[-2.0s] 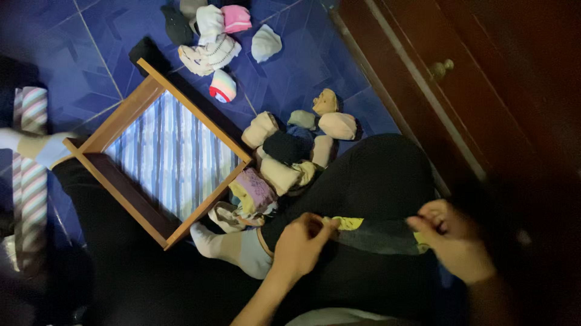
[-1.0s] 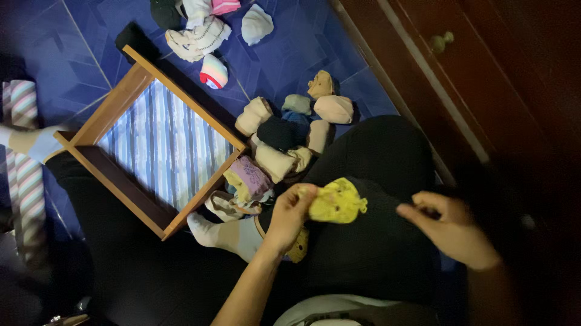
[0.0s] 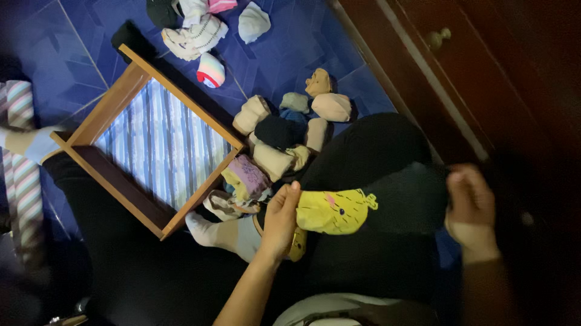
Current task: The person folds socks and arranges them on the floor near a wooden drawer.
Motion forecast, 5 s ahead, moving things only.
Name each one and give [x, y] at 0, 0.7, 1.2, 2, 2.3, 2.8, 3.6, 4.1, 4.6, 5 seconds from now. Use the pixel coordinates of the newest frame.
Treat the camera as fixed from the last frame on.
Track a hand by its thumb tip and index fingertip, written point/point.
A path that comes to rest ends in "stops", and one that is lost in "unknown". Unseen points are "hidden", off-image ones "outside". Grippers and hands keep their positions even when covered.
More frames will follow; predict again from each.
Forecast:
dark sock with yellow chick design: [374, 206] [370, 191] [372, 190] [379, 189] [373, 199] [373, 199] [373, 199] [373, 199] [373, 199] [394, 204]
dark sock with yellow chick design: [297, 245] [297, 245] [297, 245] [297, 245] [289, 235] [285, 235] [386, 213] [391, 189] [395, 187] [399, 182]
left hand: [295, 183]/[304, 200] [304, 186]/[304, 180] [330, 191]/[321, 181] [401, 228]/[406, 184] [310, 234]/[292, 210] [297, 232]/[302, 215] [341, 202]/[335, 215] [343, 190]/[338, 190] [329, 182]/[331, 189] [345, 182]/[333, 170]
right hand: [452, 177]/[445, 180] [435, 168]/[440, 163] [452, 185]/[456, 174] [447, 188]/[445, 181] [434, 183]/[430, 169] [324, 236]/[323, 204] [460, 201]/[467, 194] [436, 174]/[435, 167] [435, 189]/[430, 172] [428, 187]/[445, 159]

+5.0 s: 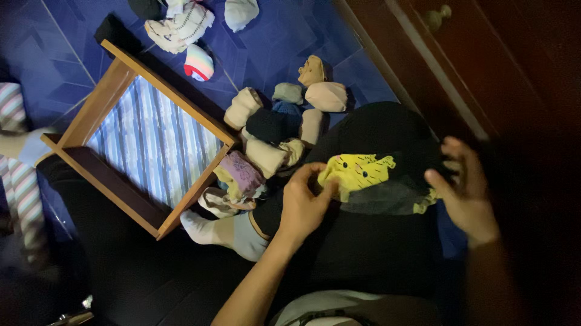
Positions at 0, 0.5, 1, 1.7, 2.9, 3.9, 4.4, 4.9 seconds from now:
dark sock with yellow chick design: [381, 199] [385, 196] [394, 196] [403, 197] [338, 195] [242, 229] [218, 236] [163, 198]
dark sock with yellow chick design: [383, 177] [384, 175] [392, 178] [400, 183] [344, 188] [266, 217] [249, 225] [194, 191]
left hand: [336, 176]/[323, 163] [343, 174]/[327, 161] [365, 183]/[358, 179] [369, 172]/[367, 163] [342, 195]/[338, 157] [287, 215]/[270, 179] [278, 221]/[272, 204] [228, 193]/[212, 191]
right hand: [423, 177]/[441, 146] [419, 181]/[439, 177] [416, 191]/[428, 179] [415, 200]/[428, 180] [355, 203]/[355, 169] [325, 222]/[304, 181] [298, 237]/[287, 181] [258, 204]/[255, 184]

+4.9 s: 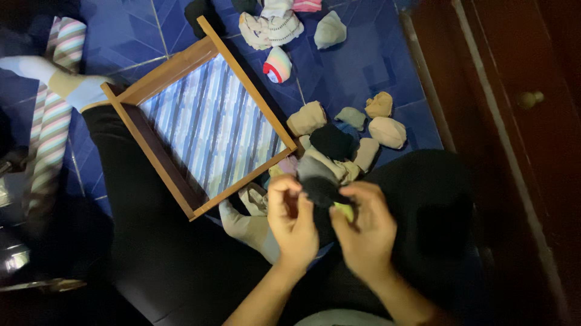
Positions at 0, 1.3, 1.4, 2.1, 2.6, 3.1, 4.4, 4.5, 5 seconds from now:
dark sock with yellow chick design: [320, 183] [319, 168] [320, 168] [311, 169] [322, 156] [353, 133] hidden hidden hidden
dark sock with yellow chick design: [320, 183] [319, 168] [320, 168] [311, 169] [322, 156] [353, 133] hidden hidden hidden
rolled pastel socks with red cuff: [277, 65] [277, 65] [277, 65] [277, 65] [277, 65] [271, 55] [282, 96] stops
light blue floral sock: [330, 32] [330, 32] [330, 32] [330, 32] [330, 32] [330, 32] [354, 107] [349, 116] [336, 134]
light blue floral sock: hidden hidden hidden hidden hidden hidden [357, 96] [353, 105] [337, 132]
left hand: [309, 193]/[297, 186] [305, 178]/[294, 153] [305, 176]/[295, 154] [308, 176]/[300, 151] [307, 158]/[303, 146] [280, 74]/[280, 58] [342, 99]/[348, 86] [334, 106]/[343, 93] [341, 161]/[339, 156]
right hand: [333, 211]/[343, 192] [333, 186]/[352, 159] [336, 184]/[345, 167] [334, 187]/[340, 152] [317, 169]/[320, 150] [348, 146]/[366, 116] [372, 100]/[370, 87] [370, 105]/[367, 92] [342, 160]/[349, 140]

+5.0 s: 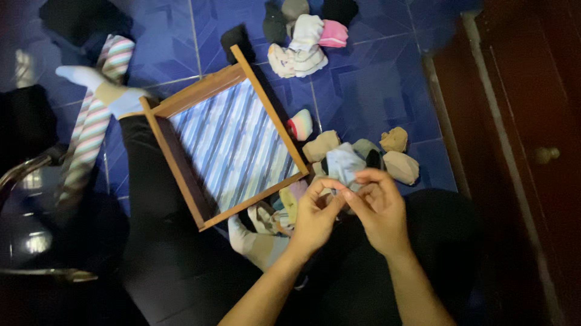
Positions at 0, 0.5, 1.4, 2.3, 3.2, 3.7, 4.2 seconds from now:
light blue floral sock: [345, 167] [337, 238] [453, 264] [438, 270] [460, 273] [458, 267] [487, 263]
light blue floral sock: [345, 167] [339, 234] [353, 278] [359, 289] [359, 289] [359, 289] [368, 285]
left hand: [347, 195]/[345, 189] [313, 192]/[307, 189] [352, 256]/[343, 232] [364, 244]/[364, 235] [377, 249]/[376, 239] [372, 236]/[366, 222] [359, 281]/[361, 271]
right hand: [347, 195]/[356, 177] [364, 220]/[341, 210] [510, 257]/[498, 254] [482, 267]/[482, 272] [488, 287]/[496, 272] [485, 274]/[502, 254] [432, 300]/[441, 283]

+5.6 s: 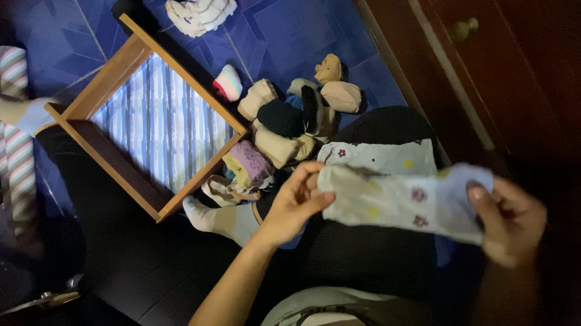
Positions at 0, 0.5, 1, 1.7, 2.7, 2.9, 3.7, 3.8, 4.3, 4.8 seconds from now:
light blue floral sock: [379, 157] [379, 157] [379, 157] [379, 157] [396, 175] [405, 176] [414, 177] [417, 180] [426, 182] [400, 174]
light blue floral sock: [404, 201] [392, 176] [386, 178] [383, 176] [393, 176] [402, 178] [406, 181] [409, 184] [415, 187] [392, 179]
left hand: [327, 199]/[327, 179] [329, 168]/[325, 150] [336, 175]/[329, 166] [328, 157]/[320, 144] [354, 167]/[339, 150] [361, 165]/[354, 161] [372, 159]/[362, 143] [378, 160]/[375, 142] [397, 183]/[381, 170] [372, 187]/[375, 171]
right hand: [474, 193]/[468, 186] [458, 163]/[453, 161] [441, 183]/[441, 184] [438, 171]/[441, 155] [426, 174]/[436, 168] [433, 175]/[439, 169] [424, 189]/[430, 186] [423, 186]/[427, 184] [427, 185]/[427, 182] [403, 181]/[400, 165]

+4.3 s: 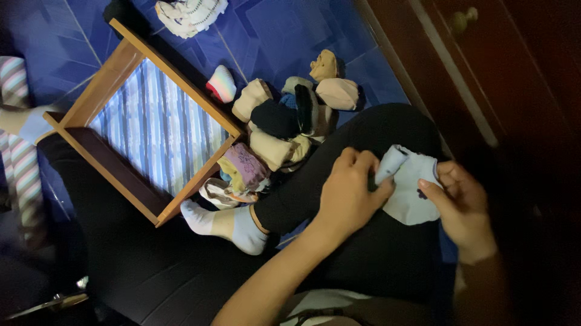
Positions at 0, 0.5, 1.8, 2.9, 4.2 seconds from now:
light blue floral sock: [409, 186] [376, 182] [251, 215] [173, 153] hidden
light blue floral sock: [409, 186] [380, 180] [278, 210] [196, 154] hidden
white socks with thin stripes: [203, 16] [203, 16] [203, 16] [203, 16] [230, 37]
left hand: [389, 183]/[373, 170] [361, 189]/[364, 173] [297, 207]/[282, 167] [236, 170]/[216, 151] [210, 44]/[192, 24]
right hand: [422, 183]/[421, 180] [395, 181]/[392, 164] [312, 227]/[290, 197] [250, 162]/[244, 133] [220, 34]/[226, 7]

